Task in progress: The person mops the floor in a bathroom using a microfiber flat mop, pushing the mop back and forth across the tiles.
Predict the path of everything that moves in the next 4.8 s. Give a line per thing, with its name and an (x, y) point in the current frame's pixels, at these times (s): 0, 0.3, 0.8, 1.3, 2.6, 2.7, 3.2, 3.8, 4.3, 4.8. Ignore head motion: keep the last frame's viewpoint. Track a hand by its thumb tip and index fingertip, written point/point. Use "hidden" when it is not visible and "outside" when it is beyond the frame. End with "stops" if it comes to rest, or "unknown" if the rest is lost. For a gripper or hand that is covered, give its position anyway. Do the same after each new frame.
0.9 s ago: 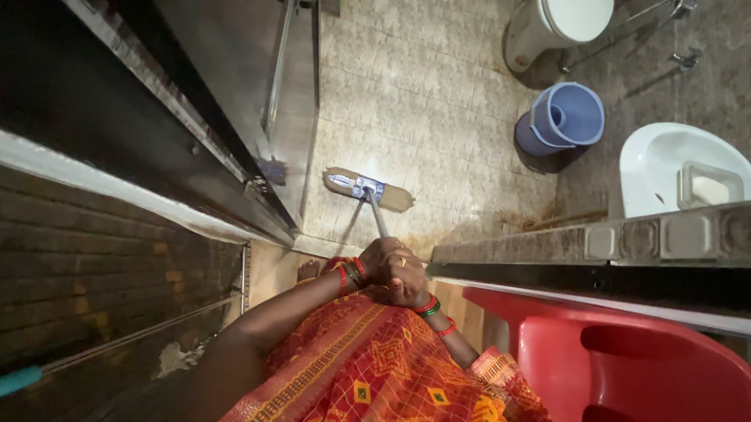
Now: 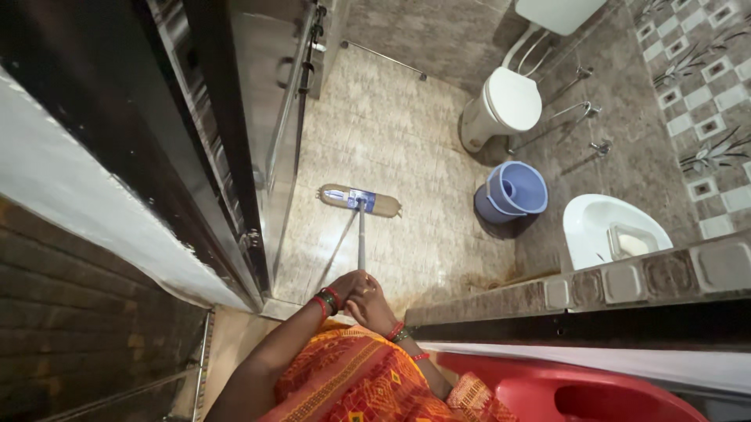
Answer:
flat mop with blue and brown head: (361, 204) (351, 223) (336, 235) (340, 204) (330, 218) (331, 213) (344, 182) (347, 231) (352, 215) (361, 184)
left hand: (373, 287)/(371, 294) (380, 317)/(378, 315) (382, 316)/(373, 310) (375, 300)/(374, 290) (365, 318)/(369, 304) (364, 316)/(363, 308) (359, 264)/(365, 256) (376, 313)/(378, 305) (372, 302)/(373, 277) (369, 267)/(371, 259)
right hand: (347, 302)/(347, 304) (364, 307)/(368, 313) (369, 318)/(369, 320) (356, 299)/(360, 304) (349, 305)/(361, 305) (351, 301)/(359, 301) (344, 291)/(351, 295) (358, 302)/(357, 304) (350, 304)/(363, 303) (343, 301)/(349, 298)

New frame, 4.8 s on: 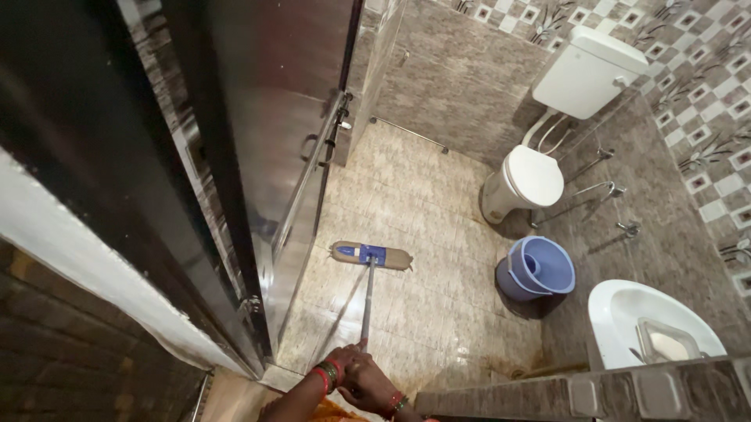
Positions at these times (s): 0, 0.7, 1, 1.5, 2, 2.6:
flat mop with blue and brown head: (372, 259) (356, 321) (369, 311) (392, 287) (391, 320) (402, 313)
left hand: (373, 351)/(377, 340) (383, 396)/(392, 369) (374, 401)/(382, 377) (364, 403)/(380, 387) (378, 420)/(384, 396) (384, 407)/(389, 390)
right hand: (341, 391)/(348, 388) (361, 408)/(372, 410) (363, 410)/(371, 411) (340, 405)/(342, 404) (360, 419)/(366, 420) (369, 421)/(376, 420)

